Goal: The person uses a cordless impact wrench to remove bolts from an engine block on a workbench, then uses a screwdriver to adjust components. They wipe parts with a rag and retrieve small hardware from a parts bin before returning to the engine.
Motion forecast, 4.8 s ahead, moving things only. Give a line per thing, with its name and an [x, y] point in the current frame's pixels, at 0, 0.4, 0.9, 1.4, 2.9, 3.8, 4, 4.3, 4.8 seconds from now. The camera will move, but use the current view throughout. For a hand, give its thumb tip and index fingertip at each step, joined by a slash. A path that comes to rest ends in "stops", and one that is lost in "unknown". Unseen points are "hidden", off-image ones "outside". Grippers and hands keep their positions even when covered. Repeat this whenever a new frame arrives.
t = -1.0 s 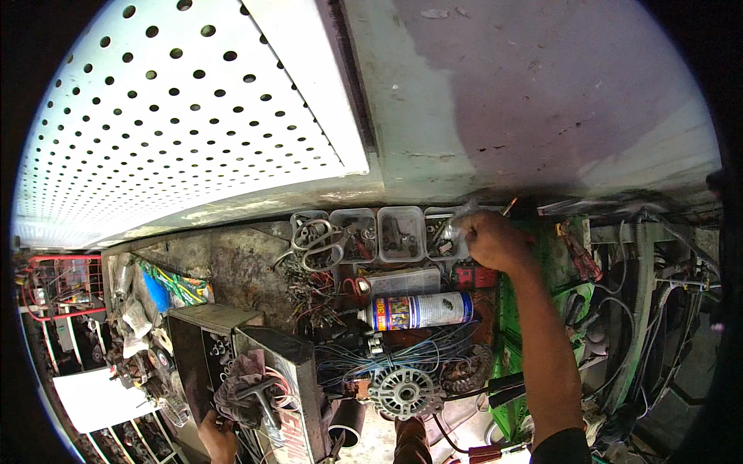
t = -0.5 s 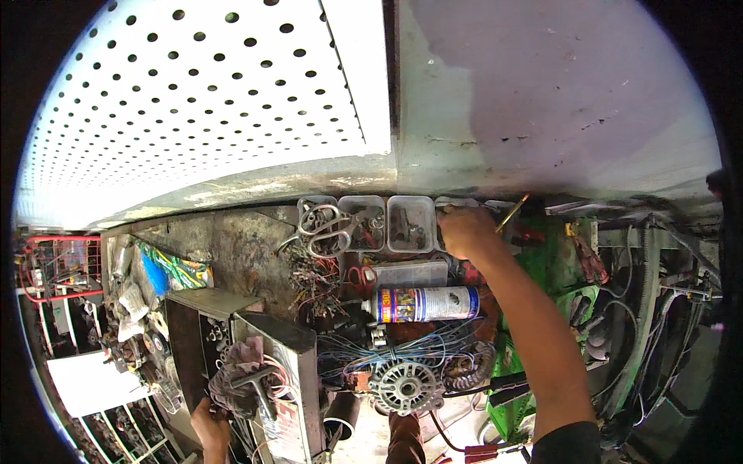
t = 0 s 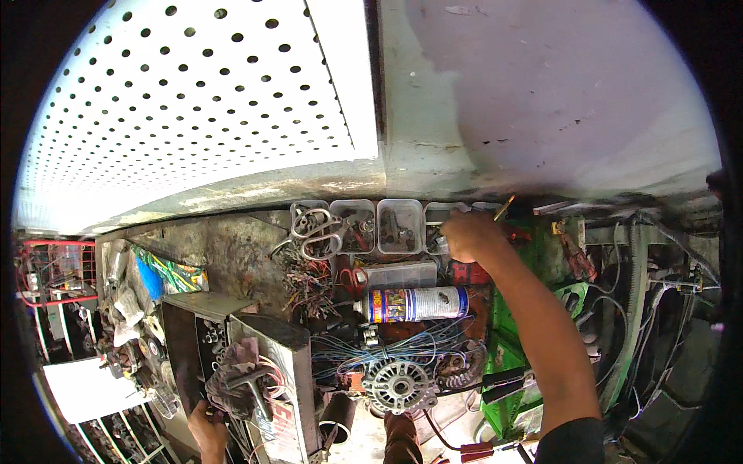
left hand: [216, 416]/[211, 407] [215, 418]/[211, 408] [216, 416]/[211, 407] [215, 419]/[211, 408] [216, 418]/[213, 409] [223, 415]/[217, 407] [226, 410]/[219, 401] [231, 404]/[223, 394] outside
right hand: [460, 246]/[455, 239] [454, 240]/[441, 219] [454, 238]/[443, 223] [461, 239]/[456, 235] [462, 244]/[449, 232] [470, 242]/[452, 211] [481, 241]/[476, 212] [479, 269]/[474, 247] outside

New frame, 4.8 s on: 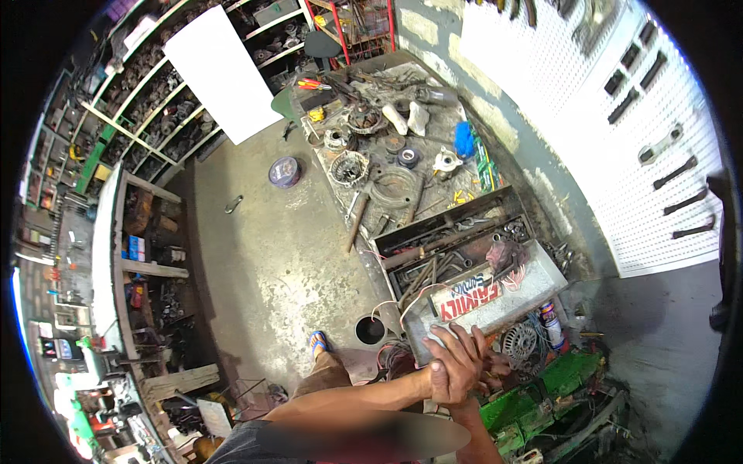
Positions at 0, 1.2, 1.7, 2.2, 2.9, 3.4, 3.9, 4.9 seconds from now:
long metal socket: hidden hidden hidden hidden [59, 254] [78, 286] [118, 368] [198, 456]
small metal hardware piece: hidden hidden hidden hidden hidden [105, 299] [116, 361] hidden
left hand: [456, 335]/[470, 337] [186, 315]/[193, 322] [196, 327]/[200, 326] [172, 315]/[174, 312] [174, 275]/[175, 270] [105, 297]/[108, 301] [115, 365]/[117, 365] [195, 450]/[196, 450]
right hand: [445, 361]/[444, 331] [221, 223]/[232, 218] [106, 216]/[108, 217] [57, 250]/[61, 249] [58, 255]/[61, 254] [78, 278]/[79, 277] [115, 347]/[116, 352] [120, 407]/[119, 405]

